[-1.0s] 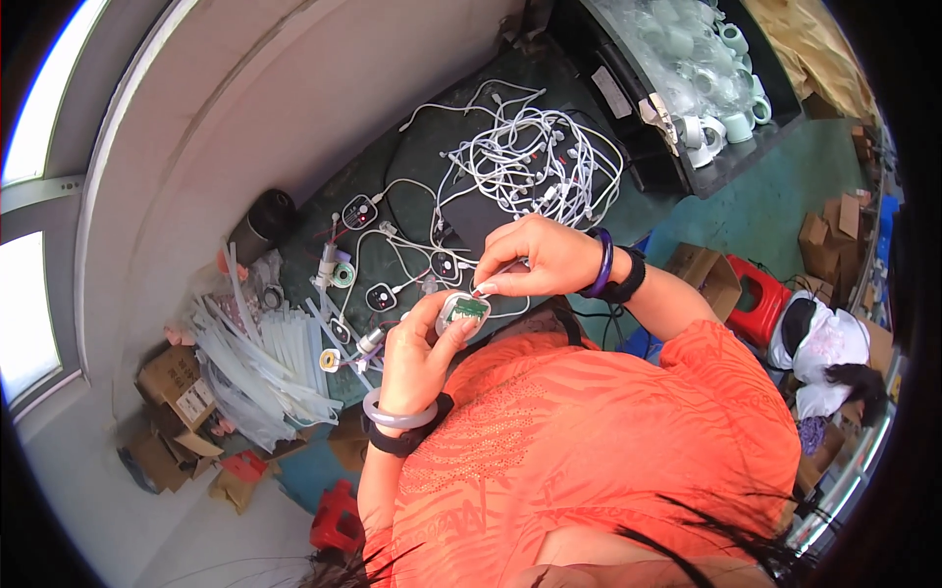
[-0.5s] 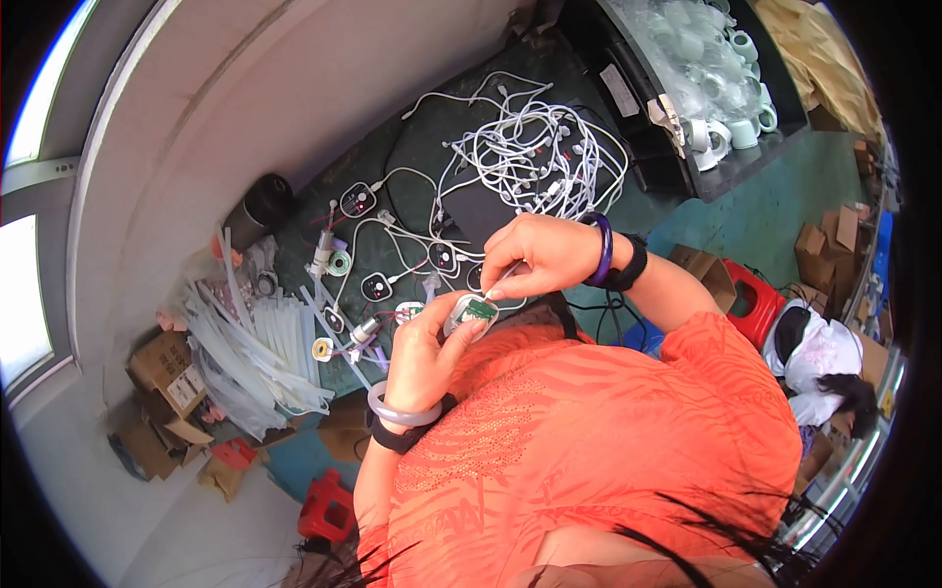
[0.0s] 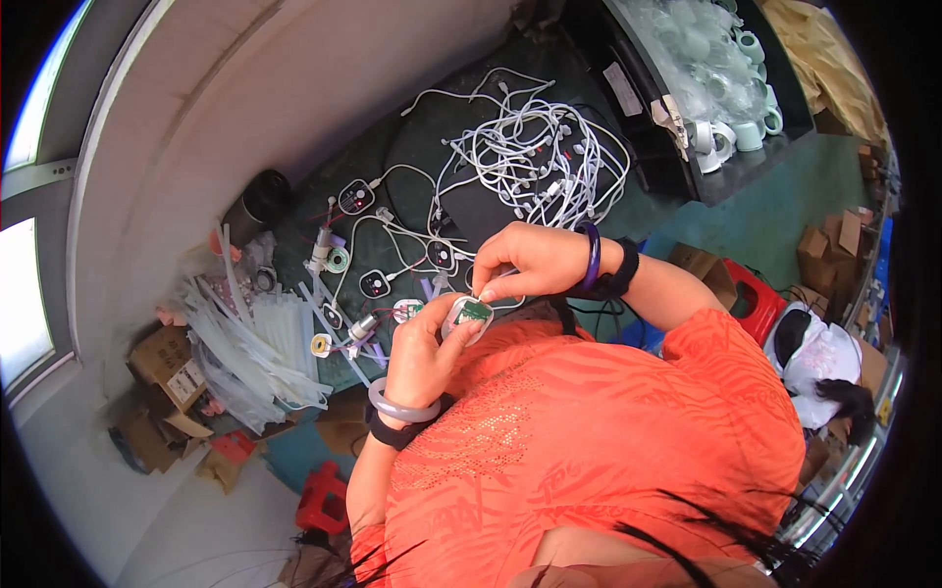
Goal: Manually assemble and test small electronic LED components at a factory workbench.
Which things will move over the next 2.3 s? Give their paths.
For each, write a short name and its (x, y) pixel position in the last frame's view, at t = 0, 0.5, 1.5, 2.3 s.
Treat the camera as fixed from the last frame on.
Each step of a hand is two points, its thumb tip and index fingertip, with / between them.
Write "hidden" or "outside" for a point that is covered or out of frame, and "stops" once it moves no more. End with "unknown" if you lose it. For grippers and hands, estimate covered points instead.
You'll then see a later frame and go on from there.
white LED housing with green circuit board and wired pump: (468, 316) (445, 282) (420, 165) (427, 148)
left hand: (474, 324)/(466, 303) (463, 299)/(436, 264) (391, 263)/(380, 254) (349, 205)/(334, 179)
right hand: (488, 304)/(484, 298) (462, 274)/(462, 266) (429, 145)/(433, 154) (429, 158)/(429, 133)

